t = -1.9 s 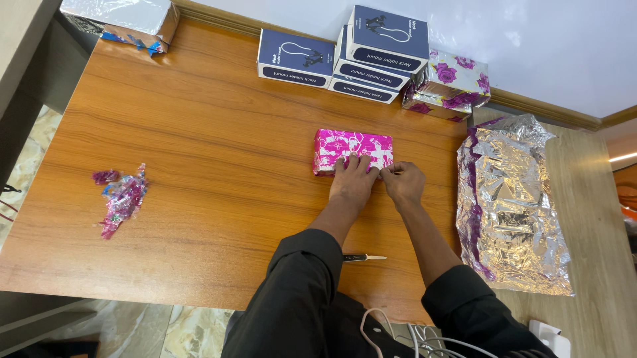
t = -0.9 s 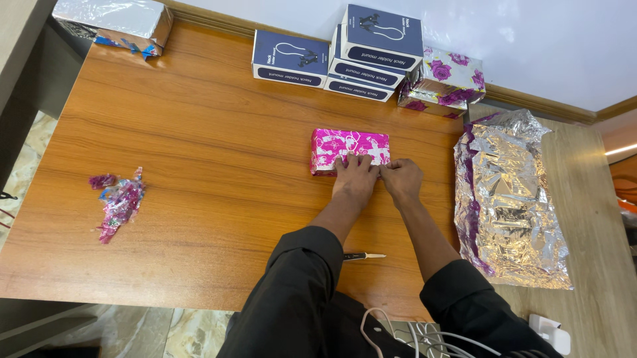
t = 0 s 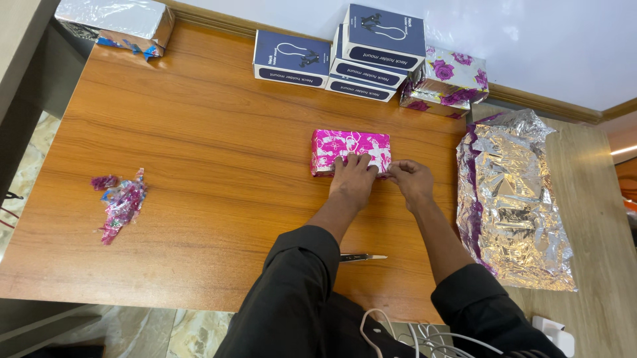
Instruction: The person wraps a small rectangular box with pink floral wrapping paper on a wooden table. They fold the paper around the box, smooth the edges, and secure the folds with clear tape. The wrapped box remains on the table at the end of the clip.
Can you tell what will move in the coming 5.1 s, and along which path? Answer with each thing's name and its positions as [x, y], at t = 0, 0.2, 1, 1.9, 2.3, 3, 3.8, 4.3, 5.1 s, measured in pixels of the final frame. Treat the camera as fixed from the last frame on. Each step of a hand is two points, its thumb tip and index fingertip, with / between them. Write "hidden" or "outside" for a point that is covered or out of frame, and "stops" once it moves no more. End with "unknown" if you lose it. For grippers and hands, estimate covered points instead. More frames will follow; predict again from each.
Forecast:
small piece of clear tape: hidden hidden hidden hidden hidden [380, 196] [369, 207] [281, 217] [145, 216]
left hand: [362, 193]/[371, 170] [361, 193]/[371, 168] [362, 194]/[371, 167] [365, 189]/[372, 165] [371, 187]/[374, 170] [370, 185]/[376, 168] [366, 212]/[367, 199] [274, 219]/[272, 215] [146, 221]/[142, 221]
right hand: [390, 167]/[390, 165] [391, 169]/[389, 161] [390, 171]/[385, 168] [386, 186]/[383, 182] [383, 193]/[385, 186] [384, 203]/[388, 203] [368, 211]/[371, 205] [286, 217]/[285, 210] [140, 212]/[143, 211]

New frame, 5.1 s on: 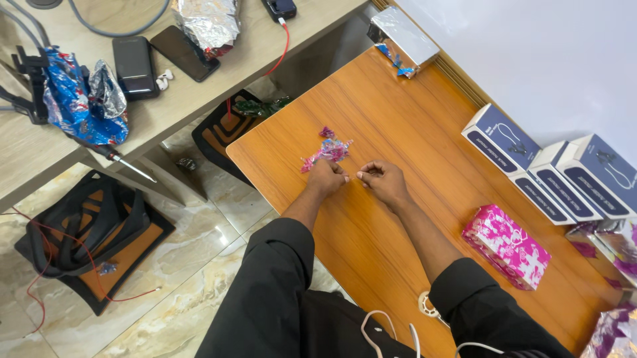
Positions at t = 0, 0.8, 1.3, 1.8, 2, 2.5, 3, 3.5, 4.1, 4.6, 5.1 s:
small piece of clear tape: [353, 177] [331, 153] [328, 155] hidden hidden hidden hidden hidden hidden hidden hidden
left hand: [348, 179]/[344, 177] [320, 154]/[317, 156] [323, 160]/[311, 160] [319, 165]/[314, 162] [327, 179]/[336, 158] [365, 191]/[364, 183] [466, 250]/[471, 243] [485, 252]/[489, 244] stops
right hand: [359, 173]/[360, 174] [335, 150]/[339, 145] [334, 153]/[343, 151] [364, 168]/[368, 167] [372, 179]/[377, 178] [402, 207]/[407, 206] [495, 259]/[505, 259] [498, 263]/[510, 254] [498, 259]/[507, 249] [498, 256]/[507, 250] [495, 252]/[505, 251]

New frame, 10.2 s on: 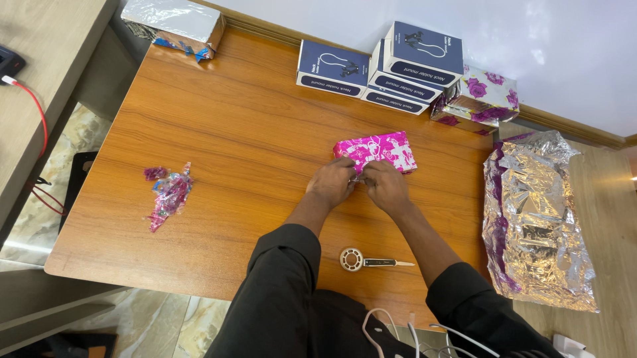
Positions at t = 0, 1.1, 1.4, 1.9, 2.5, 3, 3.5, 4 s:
small piece of clear tape: hidden hidden hidden hidden [378, 208] [359, 211] [304, 222] [244, 222]
left hand: [352, 184]/[352, 176] [352, 185]/[352, 174] [352, 184]/[356, 172] [352, 190]/[362, 168] [346, 190]/[361, 168] [334, 211]/[341, 187] [298, 222]/[297, 219] [239, 222]/[237, 221]
right hand: [369, 179]/[362, 177] [369, 187]/[367, 184] [372, 197]/[368, 196] [372, 199]/[371, 197] [377, 210]/[376, 207] [363, 212]/[358, 206] [310, 220]/[312, 215] [249, 220]/[253, 217]

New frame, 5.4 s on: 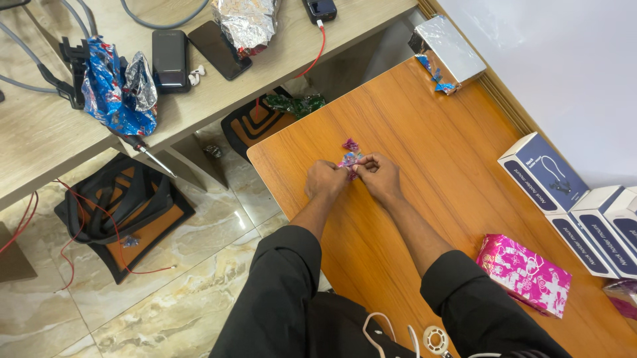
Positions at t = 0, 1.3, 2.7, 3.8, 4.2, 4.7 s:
box wrapped in pink floral paper: [524, 275] [524, 275] [522, 284] [516, 292] [544, 288] [548, 293]
left hand: [347, 171]/[341, 177] [336, 177]/[336, 175] [501, 293]/[504, 282] [497, 268]/[490, 270] [546, 288]/[542, 279] [538, 315]/[532, 299]
right hand: [356, 167]/[360, 165] [374, 188]/[377, 191] [513, 311]/[545, 307] [523, 327]/[549, 328] [543, 327]/[596, 335] [537, 325]/[590, 335]

